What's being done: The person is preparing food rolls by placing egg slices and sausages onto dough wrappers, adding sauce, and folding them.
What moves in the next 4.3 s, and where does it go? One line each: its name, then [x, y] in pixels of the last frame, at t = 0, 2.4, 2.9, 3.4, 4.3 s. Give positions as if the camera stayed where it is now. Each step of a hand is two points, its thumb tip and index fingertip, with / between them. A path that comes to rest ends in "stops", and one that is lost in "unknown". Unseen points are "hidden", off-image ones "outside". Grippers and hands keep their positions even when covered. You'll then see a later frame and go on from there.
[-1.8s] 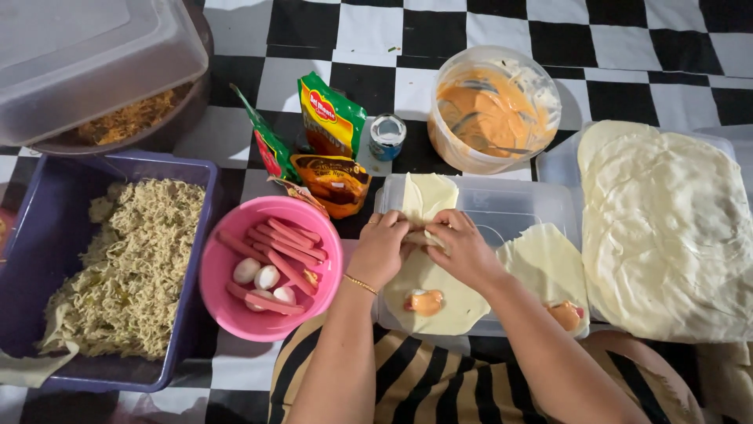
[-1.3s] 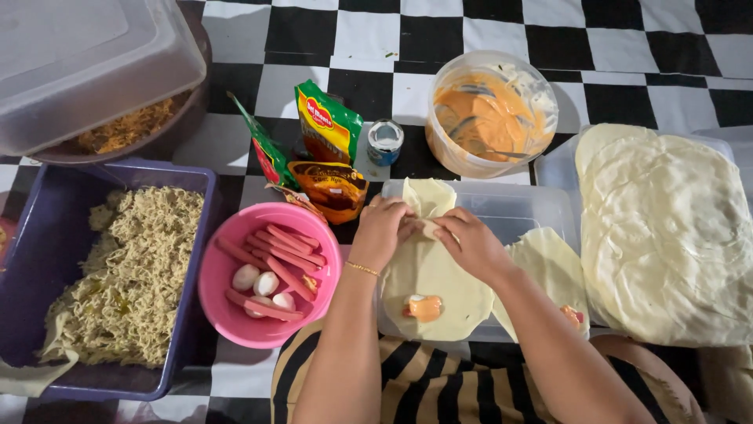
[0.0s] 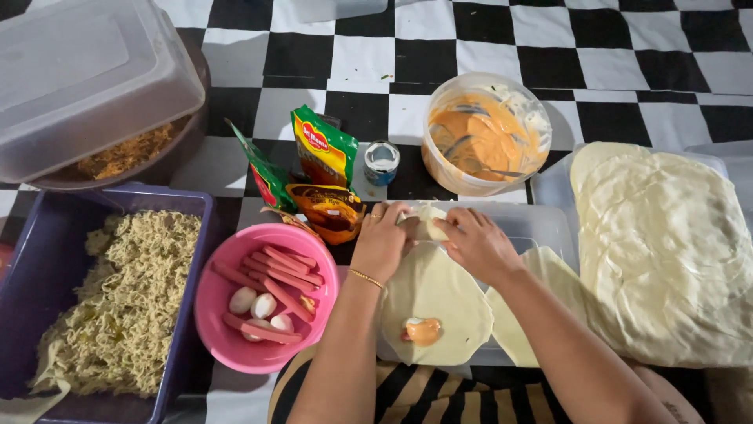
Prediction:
filled dough wrapper roll: [426, 224] outside outside outside hidden
filled dough wrapper roll: [433, 309] [433, 309] [433, 309] [433, 309] [409, 284]
right hand: [449, 239]/[441, 221] outside outside outside [419, 337]/[420, 335]

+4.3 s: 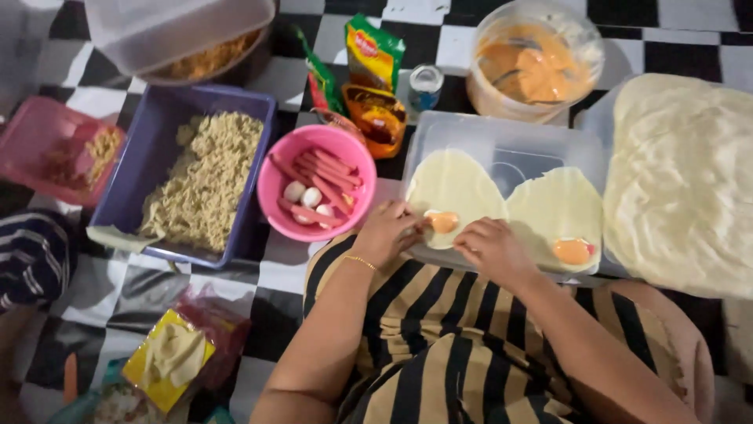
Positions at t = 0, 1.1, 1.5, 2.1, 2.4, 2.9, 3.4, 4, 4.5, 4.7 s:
filled dough wrapper roll: [453, 200] [465, 196] [463, 191] [446, 189] [448, 188] [448, 175] [449, 152] [456, 145] [467, 117] [471, 120]
left hand: [424, 239]/[418, 230] [411, 222]/[408, 215] [427, 219]/[431, 212] [427, 233]/[434, 206] [429, 227]/[432, 213] [431, 194]/[432, 180] [434, 167]/[438, 156] [441, 150]/[440, 139] [448, 157]/[458, 130] [443, 126]/[476, 133]
right hand: [457, 245]/[458, 244] [487, 221]/[479, 202] [493, 218]/[490, 221] [442, 229]/[450, 194] [442, 227]/[445, 210] [453, 198]/[455, 184] [468, 174]/[464, 162] [480, 162]/[477, 150] [480, 149]/[479, 123] [467, 137]/[470, 119]

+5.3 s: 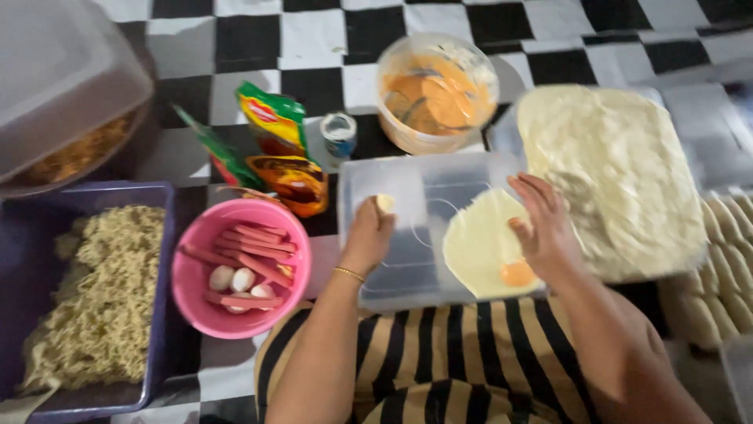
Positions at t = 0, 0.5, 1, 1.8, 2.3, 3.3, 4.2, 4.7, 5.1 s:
filled dough wrapper roll: [384, 205] [349, 218] stops
filled dough wrapper roll: [488, 244] [481, 243] [453, 261] [462, 259] [461, 255] [456, 249] [468, 253] [457, 253] [458, 254]
left hand: [389, 218]/[378, 201] [451, 273]/[427, 236] [446, 307]/[444, 293] [462, 292]/[451, 292] [446, 276]/[435, 276] [436, 287]/[433, 279] [471, 276]/[459, 251] [446, 277]/[445, 268] [458, 294]/[455, 275]
right hand: [509, 221]/[510, 182] [526, 264]/[537, 296] [504, 313]/[507, 302] [504, 306]/[508, 303] [502, 276]/[500, 279] [511, 264]/[500, 250] [493, 269]/[494, 259] [477, 280]/[474, 277] [474, 288]/[472, 274]

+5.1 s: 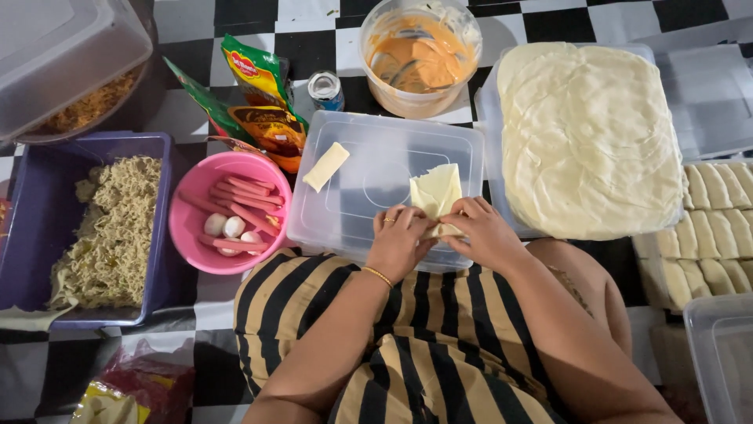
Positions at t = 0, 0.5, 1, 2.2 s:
filled dough wrapper roll: [437, 206] [438, 197] [438, 178] [442, 167]
left hand: [434, 243]/[432, 226] [433, 213]/[425, 200] [419, 186]/[413, 172] [424, 174]/[430, 152]
right hand: [445, 236]/[445, 222] [453, 208]/[454, 204] [459, 176]/[458, 175] [462, 165]/[452, 146]

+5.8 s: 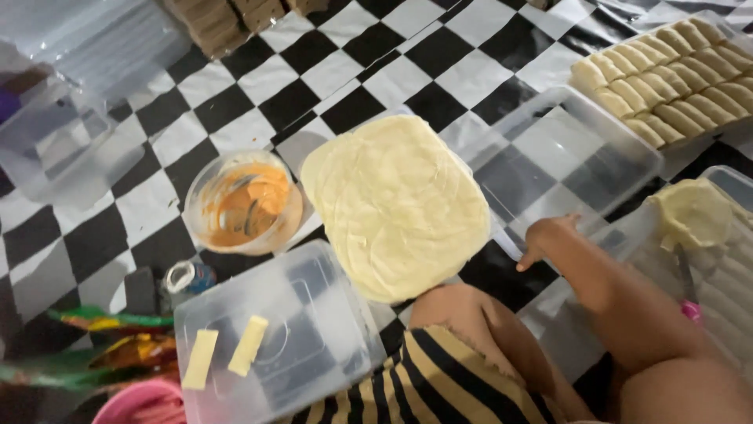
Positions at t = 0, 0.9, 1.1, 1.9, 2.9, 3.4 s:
filled dough wrapper roll: [248, 345] [248, 324] [257, 323] [518, 213] hidden hidden
open clear plastic container: [562, 165] [537, 186] stops
left hand: [209, 408]/[198, 400] outside outside outside outside outside
right hand: [516, 274]/[541, 250] [248, 337]/[221, 329] [245, 336]/[229, 335] [514, 222]/[522, 205] [523, 213]/[529, 209] [200, 355]/[168, 359]

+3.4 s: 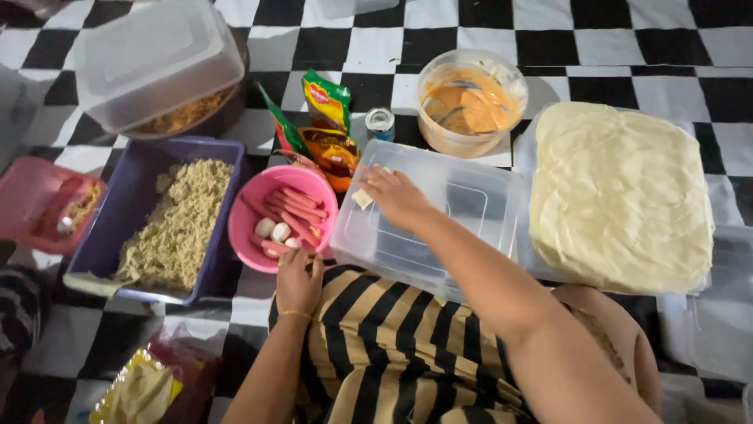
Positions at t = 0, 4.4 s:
filled dough wrapper roll: [366, 194] outside
left hand: [318, 258]/[314, 260] outside
right hand: [385, 199]/[364, 184] [624, 140]/[628, 132]

